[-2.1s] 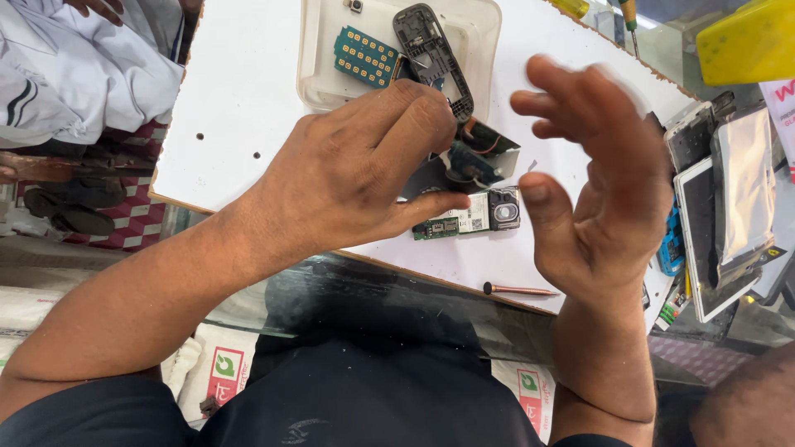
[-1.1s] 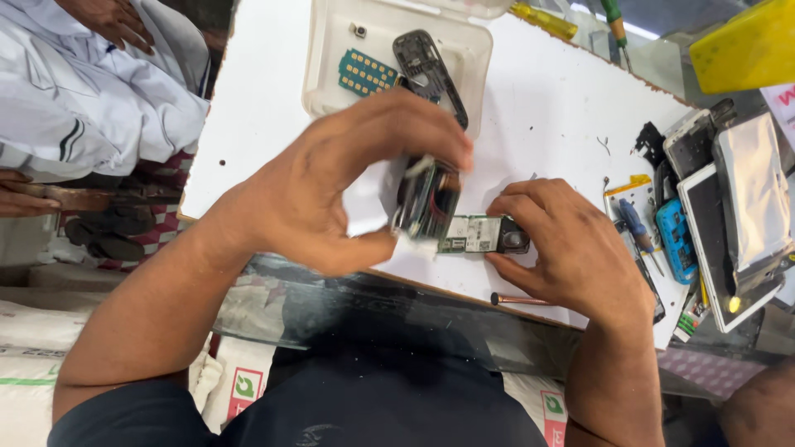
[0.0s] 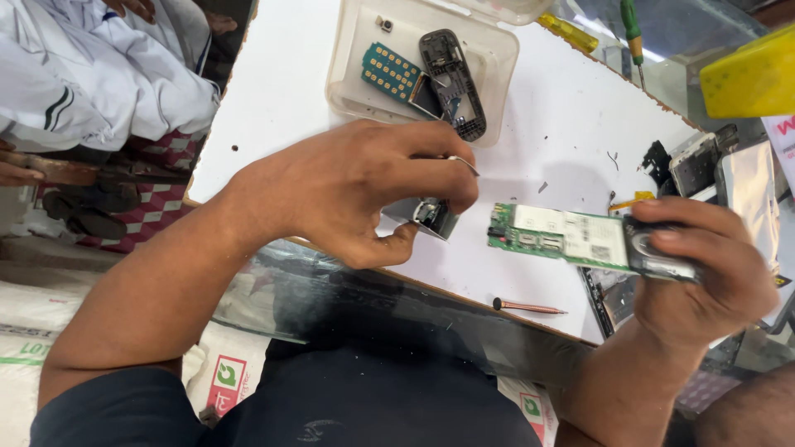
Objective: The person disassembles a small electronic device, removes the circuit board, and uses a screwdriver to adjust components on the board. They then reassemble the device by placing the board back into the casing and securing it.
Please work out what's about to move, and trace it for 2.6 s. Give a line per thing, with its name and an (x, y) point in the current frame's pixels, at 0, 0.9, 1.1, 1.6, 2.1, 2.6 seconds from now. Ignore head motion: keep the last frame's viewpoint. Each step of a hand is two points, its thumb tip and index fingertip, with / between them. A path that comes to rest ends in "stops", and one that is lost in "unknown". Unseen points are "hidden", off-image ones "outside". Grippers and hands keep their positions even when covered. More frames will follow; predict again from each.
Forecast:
green circuit board with white label: (586, 241) (496, 201) (469, 183) (464, 158) (466, 136) (456, 155)
left hand: (401, 235)/(449, 204) (381, 245)/(447, 205) (399, 252)/(447, 192) (437, 282)/(485, 138) (442, 279)/(469, 116) (452, 270)/(458, 114)
right hand: (639, 232)/(659, 227) (557, 167)/(551, 140) (508, 161)/(501, 124) (477, 149)/(477, 113) (476, 140)/(482, 90) (478, 173)/(461, 130)

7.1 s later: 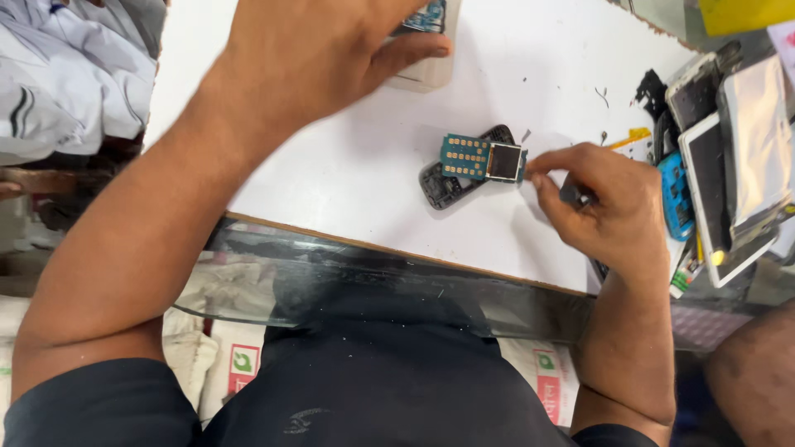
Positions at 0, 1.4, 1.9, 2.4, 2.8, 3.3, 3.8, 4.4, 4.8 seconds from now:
teal keypad circuit board with screen: (483, 159) (570, 127) (485, 147) (481, 149) (477, 150) (479, 157) (486, 164) (490, 171) (501, 156)
black phone casing: (462, 175) (458, 137) (477, 126) (476, 144) (476, 149) (478, 147) (485, 154) (485, 160) (455, 79)
copper screwdriver with black cap: (578, 196) (674, 147) (584, 174) (566, 167) (578, 172) (574, 178) (581, 180) (587, 186) (604, 174)
right hand: (533, 170)/(532, 161) (618, 127)/(632, 105) (519, 166)/(546, 122) (488, 181)/(529, 124) (512, 168)/(538, 136) (515, 175)/(534, 136) (514, 170)/(533, 143) (517, 182)/(537, 138) (548, 175)/(566, 127)

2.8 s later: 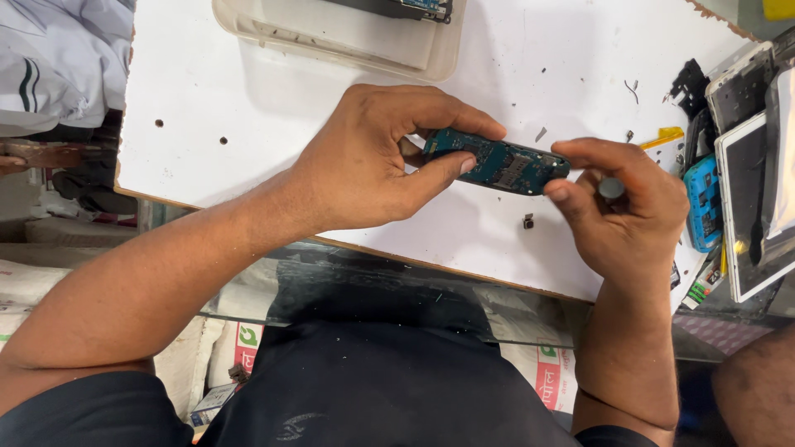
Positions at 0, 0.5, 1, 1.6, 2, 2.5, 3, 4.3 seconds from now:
teal keypad circuit board with screen: (497, 163) (499, 171) (506, 180) (510, 189) (523, 170) (549, 202) (496, 176) (493, 177)
black phone casing: (497, 161) (499, 160) (506, 168) (505, 176) (478, 91) (469, 117) (494, 160) (493, 165)
copper screwdriver with black cap: (607, 192) (602, 199) (610, 202) (616, 209) (636, 199) (677, 204) (619, 201) (607, 197)
left hand: (468, 160)/(494, 132) (493, 163)/(508, 140) (493, 189)/(507, 157) (478, 193)/(494, 184) (457, 117)/(459, 84) (445, 118)/(490, 74) (469, 116)/(513, 147) (483, 184)/(524, 141)
right hand: (534, 181)/(566, 149) (537, 190)/(561, 149) (536, 185)/(560, 156) (538, 198)/(565, 152) (573, 195)/(599, 143) (606, 187)/(627, 163) (554, 180)/(570, 160) (538, 189)/(556, 151)

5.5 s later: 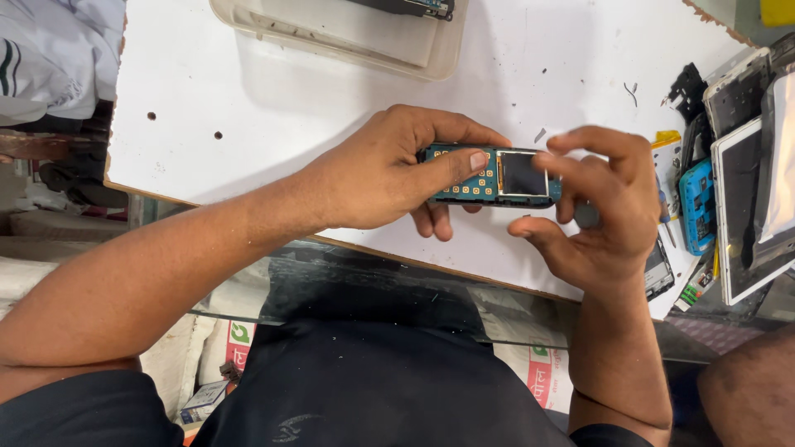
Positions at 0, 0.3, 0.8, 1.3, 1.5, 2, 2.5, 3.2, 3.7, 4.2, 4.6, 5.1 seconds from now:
teal keypad circuit board with screen: (493, 174) (496, 197) (548, 175) (540, 155) (529, 151) (527, 159) (579, 152) (576, 153) (579, 154) (624, 136) (584, 137) (545, 116)
black phone casing: (491, 178) (496, 208) (548, 177) (538, 157) (521, 157) (495, 162) (508, 170) (507, 174) (509, 175) (492, 111) (500, 122) (520, 119)
copper screwdriver with black cap: (584, 215) (553, 246) (627, 216) (608, 213) (566, 227) (582, 237) (657, 208) (654, 199) (656, 200) (686, 187) (641, 191) (603, 197)
left hand: (484, 157)/(508, 145) (484, 161)/(520, 164) (479, 165)/(496, 129) (469, 136)/(489, 103) (487, 162)/(518, 72) (467, 194)/(514, 86) (467, 198)/(512, 94) (459, 205)/(513, 103) (458, 202)/(506, 112) (448, 162)/(427, 94) (491, 174)/(511, 98) (488, 143)/(516, 91)
right hand: (506, 217)/(545, 153) (508, 201)/(517, 186) (559, 187)/(576, 172) (542, 178)/(563, 151) (509, 191)/(547, 158) (540, 192)/(562, 154) (632, 189)/(601, 166) (622, 198)/(596, 167) (627, 196)/(598, 165) (659, 189)/(633, 153) (598, 192)/(587, 151) (536, 173)/(567, 139)

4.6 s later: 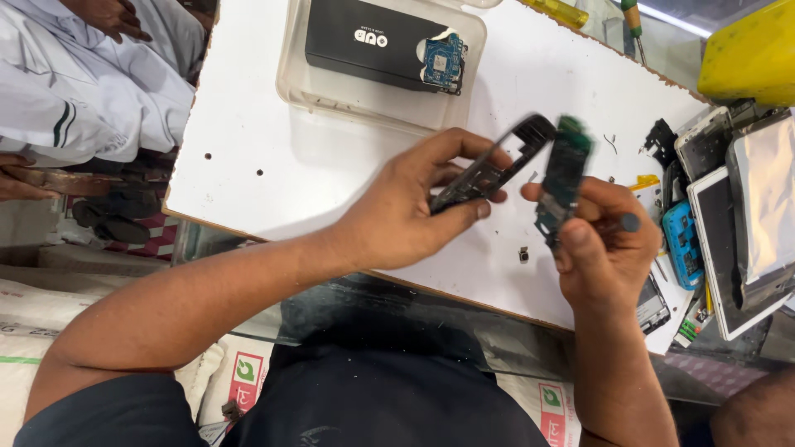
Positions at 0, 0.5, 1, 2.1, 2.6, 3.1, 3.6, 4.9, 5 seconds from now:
teal keypad circuit board with screen: (563, 180) (531, 163) (515, 173) (511, 178) (516, 192) (519, 217) hidden (514, 190) (514, 192)
black phone casing: (492, 166) (508, 165) (502, 177) (500, 179) (508, 191) (498, 221) (501, 217) (495, 192) (496, 194)
copper screwdriver with black cap: (612, 225) (584, 231) (558, 249) (554, 253) (550, 253) (559, 248) (557, 239) (572, 234) (573, 234)
left hand: (485, 209)/(500, 148) (482, 183)/(504, 142) (486, 200)/(485, 108) (486, 210)/(506, 129) (493, 221)/(519, 154) (499, 235)/(521, 155) (499, 228)/(513, 152) (478, 180)/(502, 140) (484, 179)/(509, 147)
right hand: (576, 224)/(567, 192) (525, 210)/(550, 182) (503, 217)/(532, 184) (502, 218)/(526, 190) (502, 223)/(523, 194) (523, 246)/(530, 204) (520, 251)/(526, 205) (523, 240)/(529, 207) (526, 241)/(530, 206)

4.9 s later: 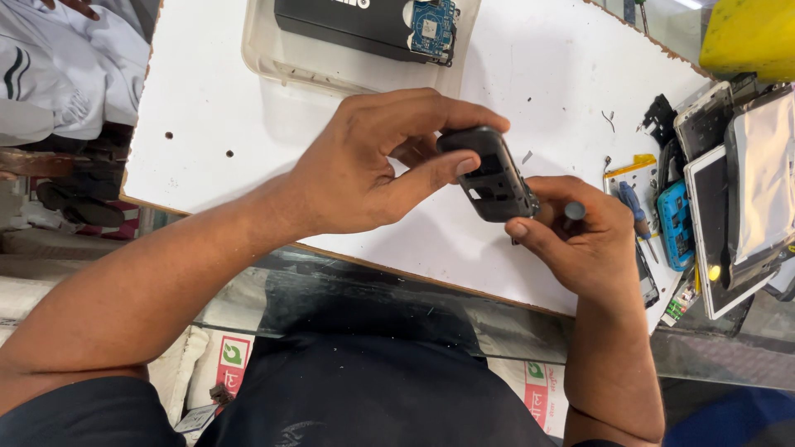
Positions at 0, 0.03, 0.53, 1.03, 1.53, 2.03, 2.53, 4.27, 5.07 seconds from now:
black cardboard box: (363, 21) (363, 21) (363, 21) (363, 21) (356, 26) (409, 78) hidden (390, 50) (390, 50)
teal keypad circuit board with screen: (507, 171) (507, 174) (480, 194) (491, 118) (360, 90) (369, 98) (363, 79) hidden hidden
black phone casing: (487, 174) (487, 176) (475, 202) (490, 121) (363, 97) (368, 103) (359, 83) hidden (487, 179)
translucent plastic container: (359, 36) (359, 36) (359, 36) (359, 36) (326, 60) (381, 91) (359, 70) stops
copper screwdriver with black cap: (566, 217) (567, 217) (556, 213) (579, 180) (477, 96) (737, 299) (576, 281) (492, 213) (601, 197)
tiny square phone component: (514, 241) (514, 241) (514, 241) (514, 241) (514, 241) (514, 241) (514, 241) (455, 194) (533, 184)
left hand: (469, 162)/(496, 117) (475, 161)/(504, 124) (435, 199)/(459, 196) (291, 47)/outside (332, 59)/(336, 23) (359, 139)/(340, 65) (455, 228)/(470, 207) unknown
right hand: (515, 224)/(521, 189) (518, 225)/(523, 187) (495, 236)/(516, 174) (516, 170)/(563, 113) (415, 118)/(425, 45) (680, 256)/(707, 245) (533, 261)/(557, 237) (465, 201)/(460, 190) (541, 188)/(556, 179)

